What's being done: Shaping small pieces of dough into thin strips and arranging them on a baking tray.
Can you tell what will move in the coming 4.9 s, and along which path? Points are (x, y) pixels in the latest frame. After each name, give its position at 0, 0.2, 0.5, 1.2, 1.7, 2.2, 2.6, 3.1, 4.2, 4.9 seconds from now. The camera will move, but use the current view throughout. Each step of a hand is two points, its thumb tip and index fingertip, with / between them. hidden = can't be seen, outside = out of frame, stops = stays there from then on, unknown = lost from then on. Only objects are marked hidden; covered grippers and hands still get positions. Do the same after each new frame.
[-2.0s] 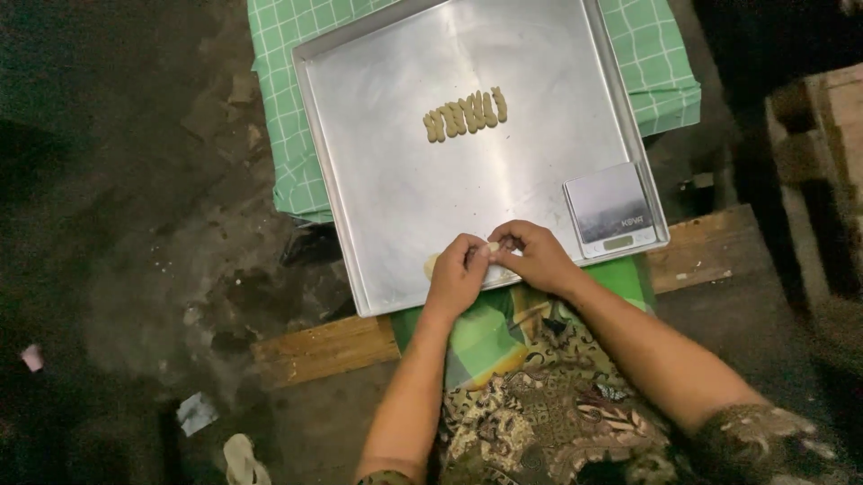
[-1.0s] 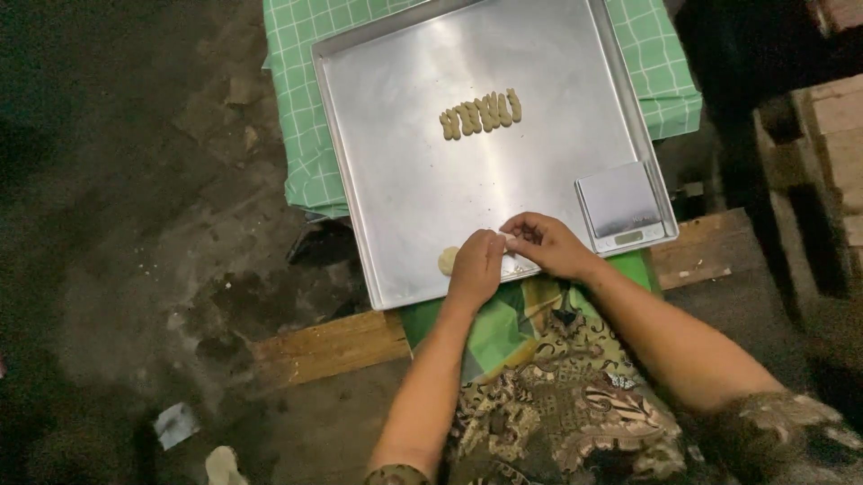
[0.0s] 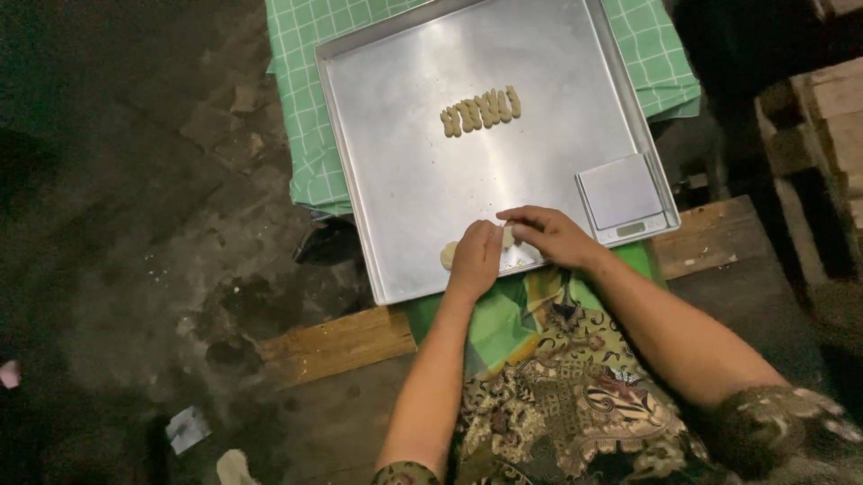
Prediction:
left hand: (497, 224)/(498, 248) (501, 225)/(501, 252) (500, 223)/(502, 245) (501, 225)/(503, 247) (493, 226)/(501, 249) (511, 229)/(506, 233) (510, 240)/(508, 227) (502, 239)/(500, 229) stops

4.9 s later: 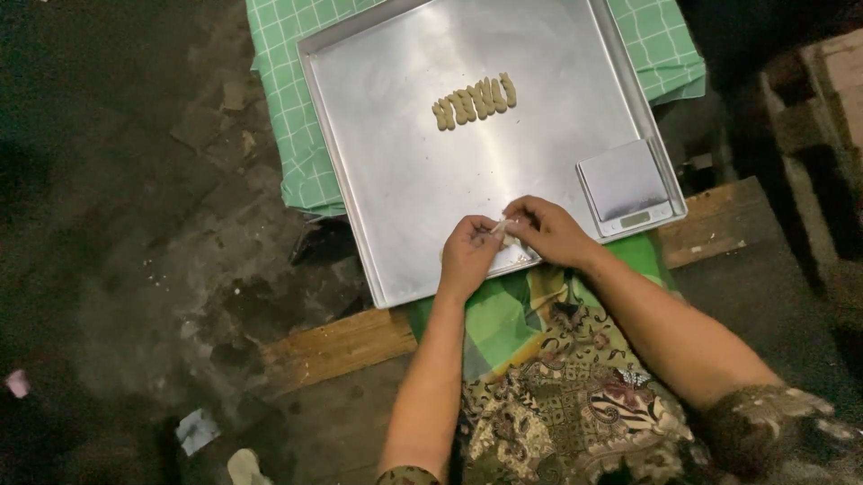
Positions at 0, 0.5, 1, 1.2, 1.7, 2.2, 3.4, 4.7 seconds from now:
small piece of pale dough: (504, 230) (504, 228) (504, 226) (505, 227) (509, 227) (504, 229) (509, 232) (537, 222)
left hand: (502, 237)/(500, 229) (505, 230)/(501, 226) (497, 225)/(498, 220) (501, 227)/(501, 224) (502, 230)/(506, 225) (495, 223)/(505, 230) (501, 230)/(500, 219) (532, 230)/(531, 207)
right hand: (506, 225)/(505, 216) (508, 223)/(506, 222) (507, 226)/(505, 223) (512, 227)/(505, 217) (515, 233)/(510, 207) (507, 229)/(507, 224) (516, 228)/(512, 220) (560, 195)/(571, 146)

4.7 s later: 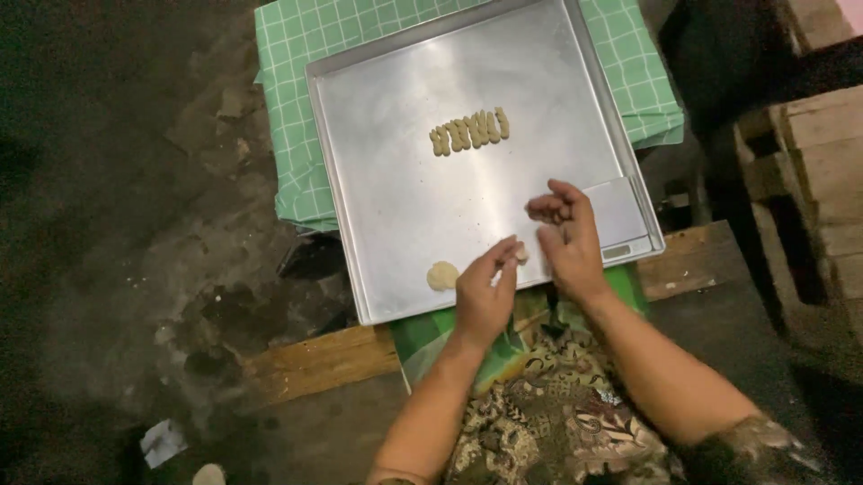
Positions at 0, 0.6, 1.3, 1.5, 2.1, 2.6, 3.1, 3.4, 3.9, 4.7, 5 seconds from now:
small piece of pale dough: (520, 252) (500, 237) (478, 221) (479, 221) (483, 219) (440, 183) hidden hidden hidden hidden hidden
left hand: (516, 260)/(515, 237) (423, 264)/(431, 178) (403, 229)/(467, 173) (442, 238)/(489, 189) (412, 232)/(465, 173) (447, 293)/(452, 280) (489, 312)/(480, 289) (478, 304)/(480, 292) (478, 299)/(477, 294) stops
right hand: (543, 228)/(556, 183) (495, 206)/(456, 191) (557, 136)/(515, 114) (482, 213)/(480, 144) (522, 184)/(503, 101) (439, 197)/(449, 182) (483, 248)/(491, 203) (437, 189)/(457, 133) (455, 232)/(462, 174) (412, 183)/(422, 128) (456, 255)/(449, 197)

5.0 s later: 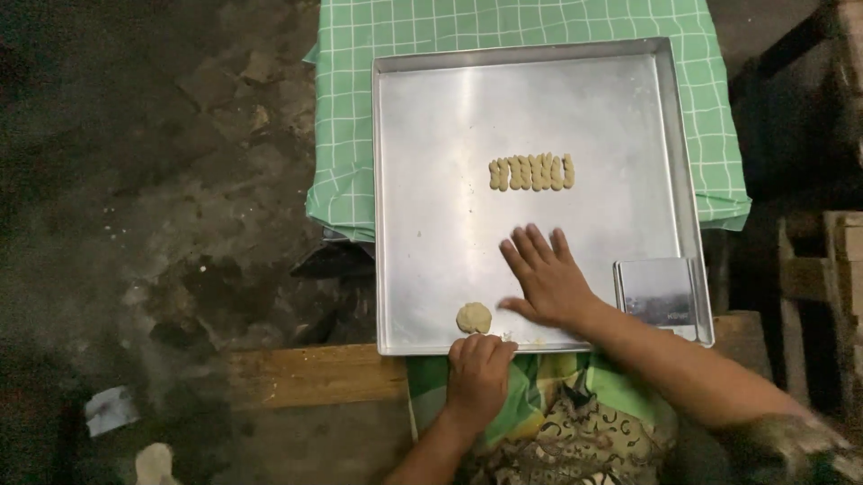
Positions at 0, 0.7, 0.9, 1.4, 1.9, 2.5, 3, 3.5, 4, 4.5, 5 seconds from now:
small piece of pale dough: hidden hidden hidden (534, 271) hidden hidden hidden hidden (539, 290) hidden hidden
right hand: (497, 303)/(501, 240) (472, 265)/(478, 203) (460, 232)/(470, 170) (597, 228)/(611, 184) (477, 283)/(478, 218) (484, 307)/(480, 243) (463, 259)/(468, 196) (453, 241)/(454, 182) (543, 306)/(536, 267) (449, 248)/(451, 186) (450, 254)/(447, 196)

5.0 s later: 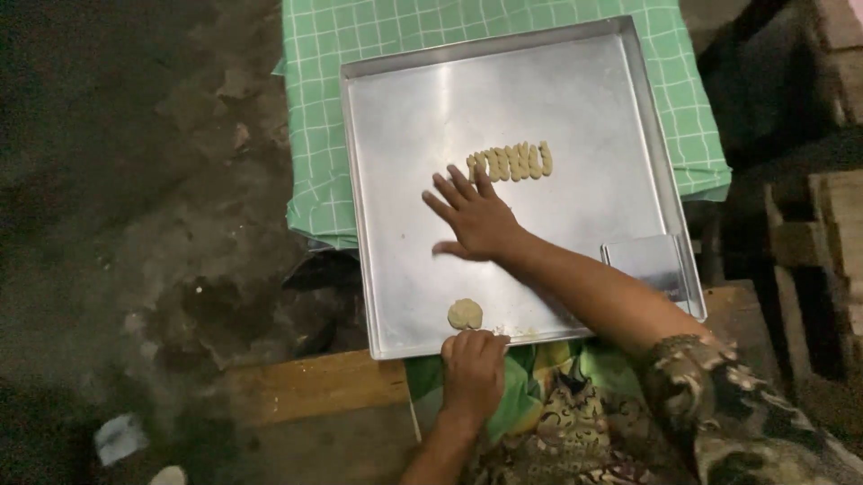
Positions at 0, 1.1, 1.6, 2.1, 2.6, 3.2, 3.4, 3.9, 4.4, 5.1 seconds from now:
small piece of pale dough: hidden (464, 213) (531, 255) (542, 245) (554, 233) (545, 202) (552, 222) (549, 242) hidden hidden
right hand: (433, 251)/(425, 193) (463, 188)/(454, 170) (518, 272)/(522, 232) (484, 237)/(497, 168) (532, 172)/(543, 113) (505, 222)/(540, 172) (508, 276)/(538, 223) (507, 254)/(535, 204) (509, 297)/(528, 238) (494, 251)/(508, 192)

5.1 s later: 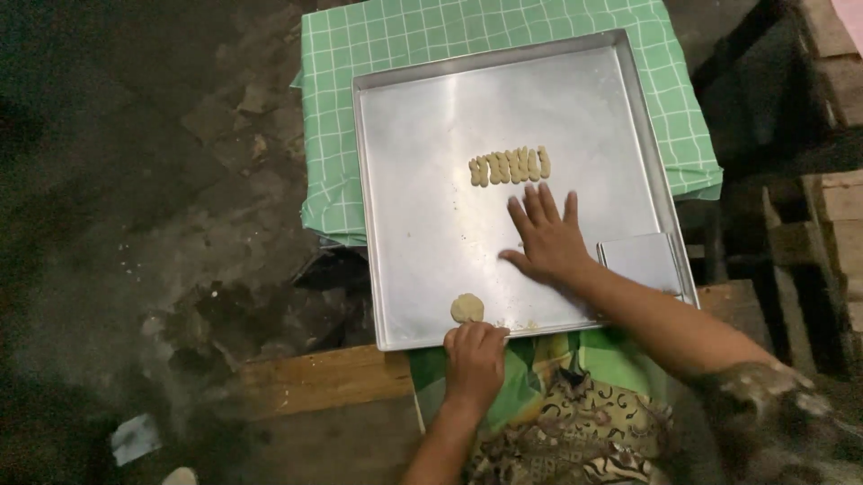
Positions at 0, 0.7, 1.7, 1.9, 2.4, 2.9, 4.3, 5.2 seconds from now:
small piece of pale dough: hidden (548, 256) (525, 228) (524, 226) (521, 218) (518, 208) (518, 208) (521, 241)
right hand: (496, 252)/(510, 196) (559, 194)/(571, 161) (511, 270)/(519, 226) (473, 221)/(495, 169) (467, 220)/(478, 163) (512, 272)/(520, 220) (532, 168)/(541, 131) (519, 254)/(518, 239)

